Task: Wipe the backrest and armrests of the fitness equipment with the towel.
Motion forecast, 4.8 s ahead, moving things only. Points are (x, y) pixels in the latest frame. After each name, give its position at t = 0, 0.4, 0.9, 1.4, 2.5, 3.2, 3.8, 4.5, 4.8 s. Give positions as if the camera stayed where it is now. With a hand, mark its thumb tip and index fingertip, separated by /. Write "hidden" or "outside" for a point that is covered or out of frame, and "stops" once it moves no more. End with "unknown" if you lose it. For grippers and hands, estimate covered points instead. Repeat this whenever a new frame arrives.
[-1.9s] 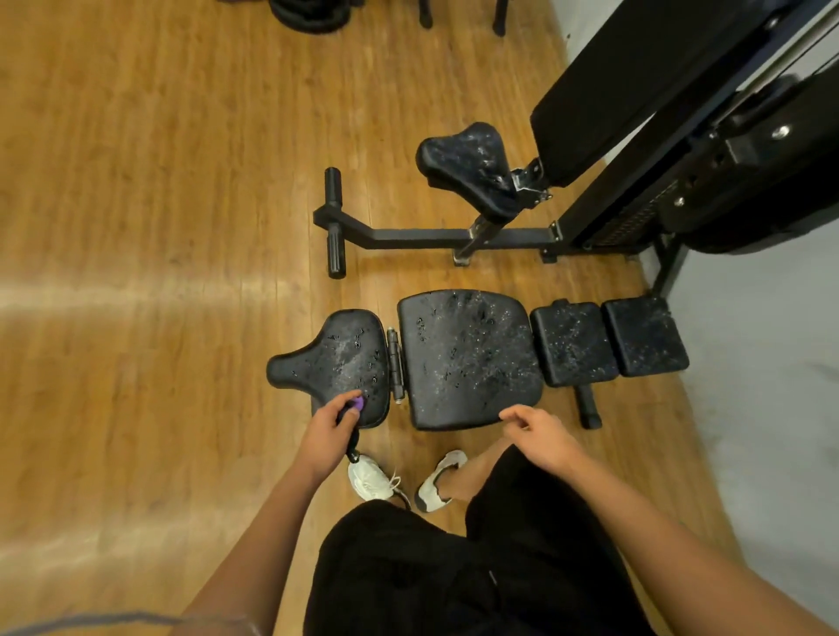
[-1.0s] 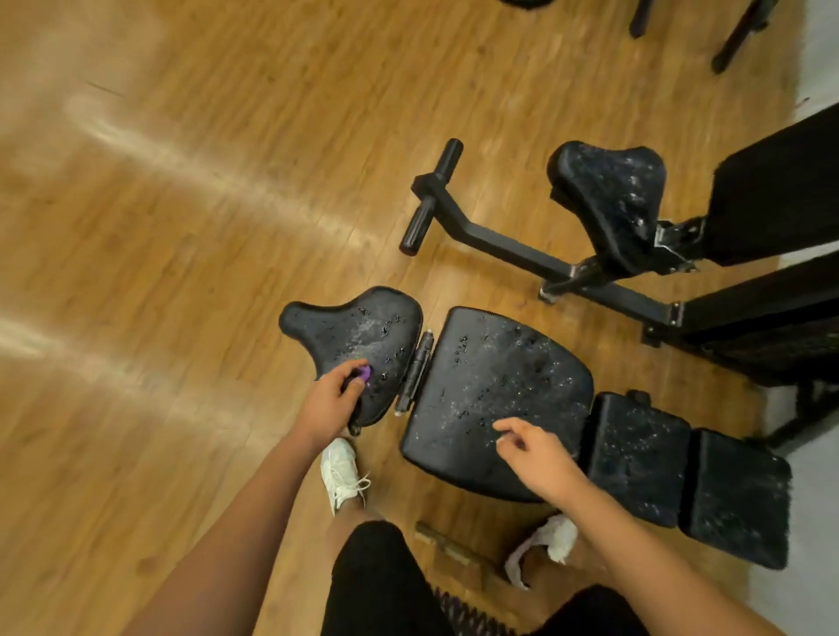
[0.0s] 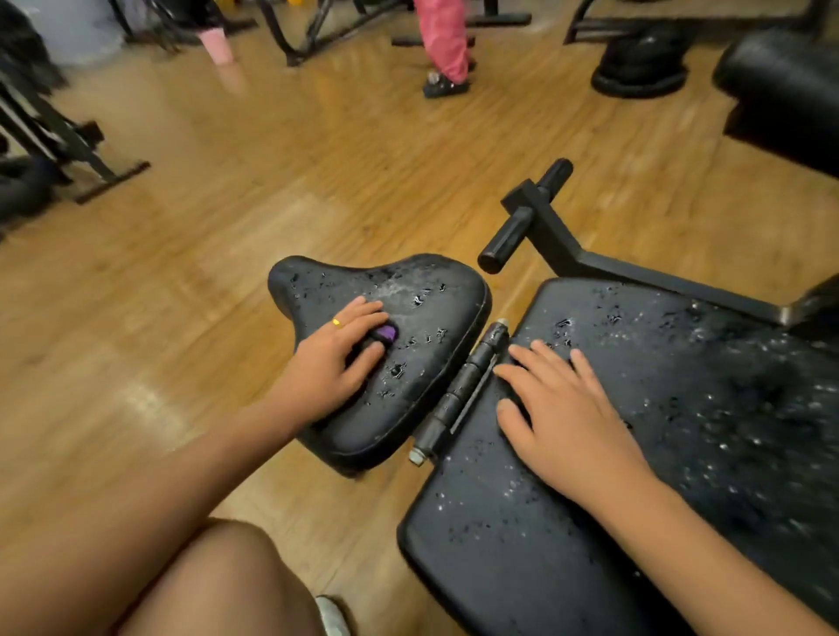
small black and purple scrubbing tool: (378, 337) (378, 340) (289, 264) (294, 273) (305, 270) (311, 263) (350, 263) (388, 260) (429, 251)
left hand: (382, 342)/(384, 315) (374, 346)/(389, 316) (298, 265)/(304, 245) (293, 272)/(307, 255) (300, 270)/(317, 261) (316, 265)/(334, 260) (352, 267)/(370, 261) (383, 266)/(399, 257) (432, 257)/(444, 254)

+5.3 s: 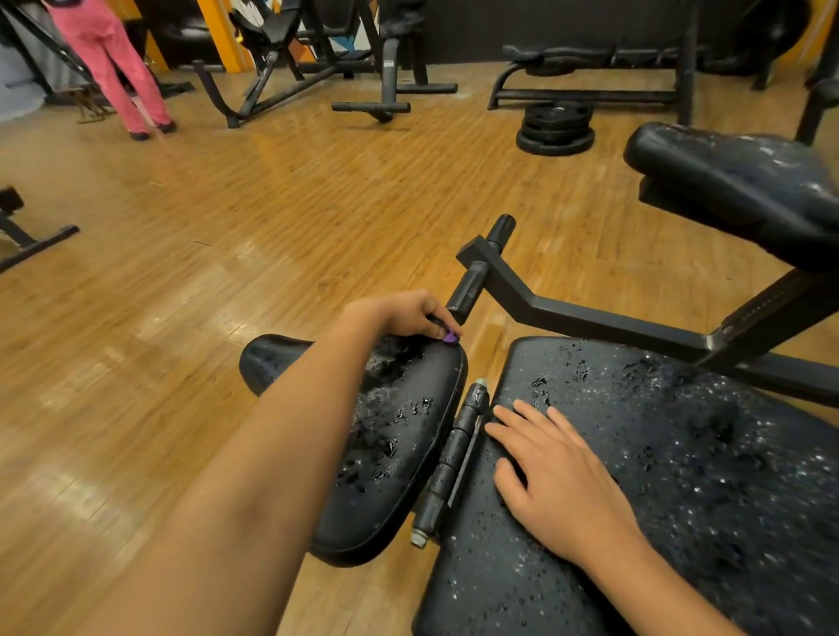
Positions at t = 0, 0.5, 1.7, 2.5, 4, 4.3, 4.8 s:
small black and purple scrubbing tool: (444, 332) (410, 319) (477, 385) (392, 453) hidden (317, 496) (275, 476)
left hand: (441, 337)/(455, 336) (411, 322)/(421, 322) (463, 380)/(466, 363) (437, 460)/(452, 415) (353, 574)/(384, 513) (306, 511)/(302, 475) (269, 490)/(261, 465)
right hand: (500, 455)/(482, 417) (501, 454)/(485, 419) (520, 463)/(495, 420) (538, 480)/(512, 434) stops

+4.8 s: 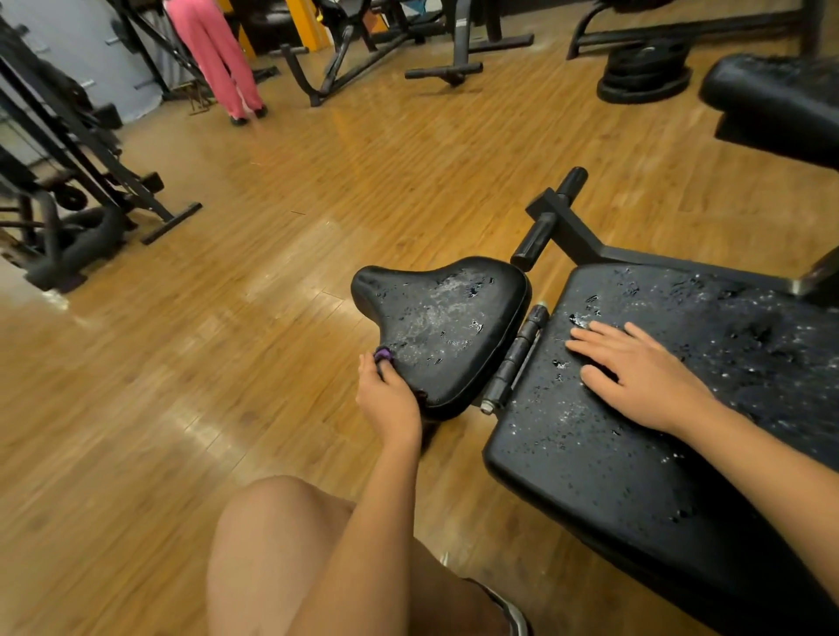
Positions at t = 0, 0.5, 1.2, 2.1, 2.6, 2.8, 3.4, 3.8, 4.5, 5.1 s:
small black and purple scrubbing tool: (383, 358) (376, 340) (392, 326) (383, 316) (362, 270) (368, 285) (400, 332) (388, 311) (383, 266) (394, 279)
left hand: (380, 365)/(372, 352) (375, 344)/(379, 339) (385, 332)/(384, 317) (376, 314)/(386, 319) (356, 272)/(368, 271) (369, 291)/(366, 281) (397, 339)/(389, 318) (384, 314)/(378, 295) (379, 267)/(383, 255) (383, 282)/(396, 270)

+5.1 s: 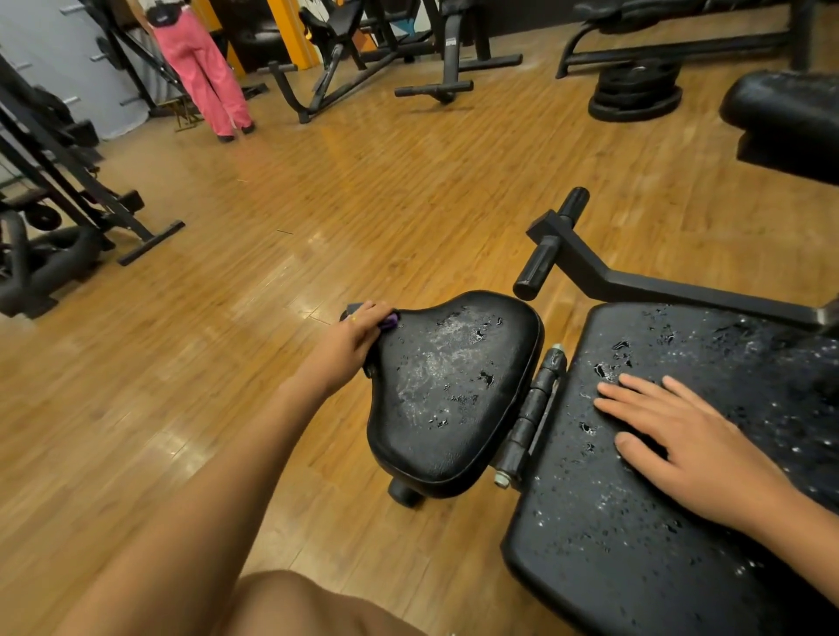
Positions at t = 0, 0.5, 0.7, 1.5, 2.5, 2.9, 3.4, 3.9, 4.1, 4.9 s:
small black and purple scrubbing tool: (388, 323) (388, 314) (386, 307) (396, 346) (406, 371) (409, 379) (420, 427) (477, 433) (482, 428) (502, 413)
left hand: (375, 326)/(391, 311) (382, 320)/(391, 311) (388, 308)/(392, 299) (394, 354)/(382, 327) (403, 374)/(395, 350) (407, 383)/(404, 369) (420, 429)/(417, 408) (469, 432)/(479, 393) (452, 450)/(479, 410) (488, 415)/(509, 381)
right hand: (622, 431)/(591, 396) (621, 432)/(590, 395) (620, 433)/(589, 397) (575, 436)/(562, 383) (579, 438)/(563, 384) (571, 434)/(564, 382) stops

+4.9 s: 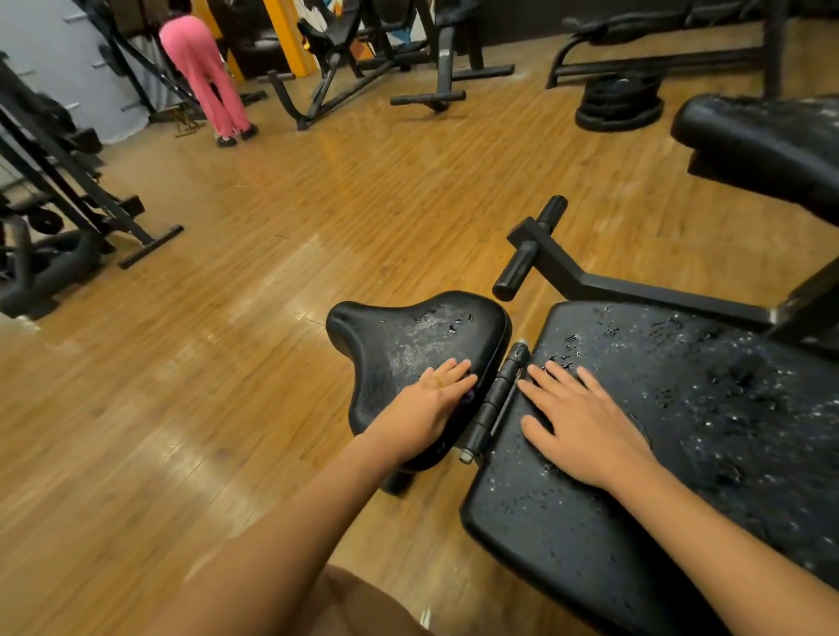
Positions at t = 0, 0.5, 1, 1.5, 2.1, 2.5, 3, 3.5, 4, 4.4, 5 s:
small black and purple scrubbing tool: (467, 396) (472, 390) (496, 354) (429, 429) (391, 381) (387, 349) (385, 330) (388, 322) (395, 352) (405, 381) (401, 322)
left hand: (454, 398)/(474, 369) (462, 389)/(479, 361) (489, 350)/(492, 343) (422, 428)/(437, 406) (386, 387)/(378, 363) (382, 349)/(376, 323) (378, 332)/(372, 308) (379, 323)/(380, 308) (387, 354)/(380, 332) (394, 381)/(389, 352) (390, 322)/(394, 318)

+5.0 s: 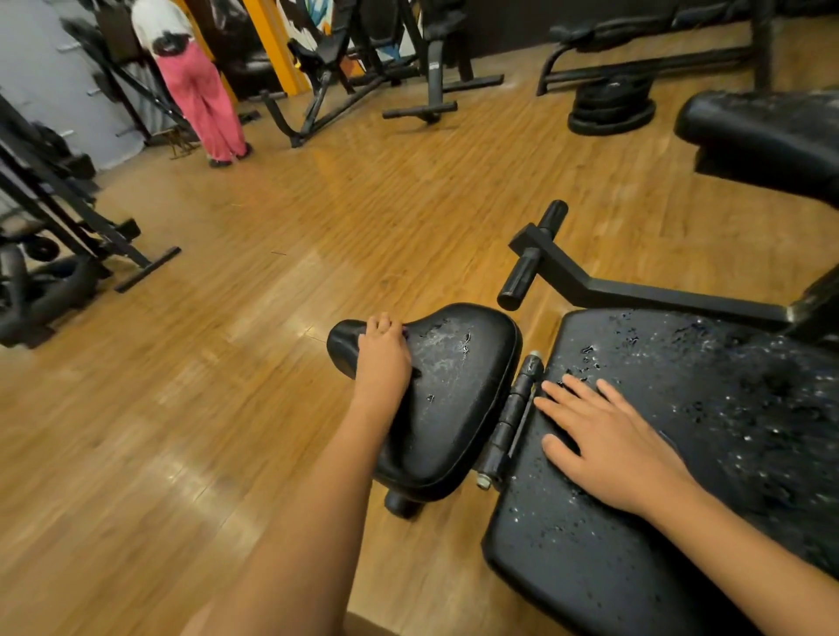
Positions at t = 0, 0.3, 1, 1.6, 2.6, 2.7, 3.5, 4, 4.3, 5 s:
small black and purple scrubbing tool: (405, 338) (414, 397) (399, 395) hidden (455, 368) (466, 344) (470, 336) (470, 330) (433, 319) (425, 319)
left hand: (394, 339)/(397, 335) (409, 406)/(402, 387) (380, 376)/(382, 345) (387, 365)/(384, 333) (393, 363)/(380, 334) stops
right hand: (541, 429)/(532, 385) (541, 430)/(531, 386) (368, 446)/(368, 389) (434, 465)/(417, 416) (459, 363)/(464, 344) (472, 337)/(473, 323) (476, 335)/(472, 319) (476, 331)/(466, 316) (436, 317)/(428, 307) (430, 316)/(421, 307)

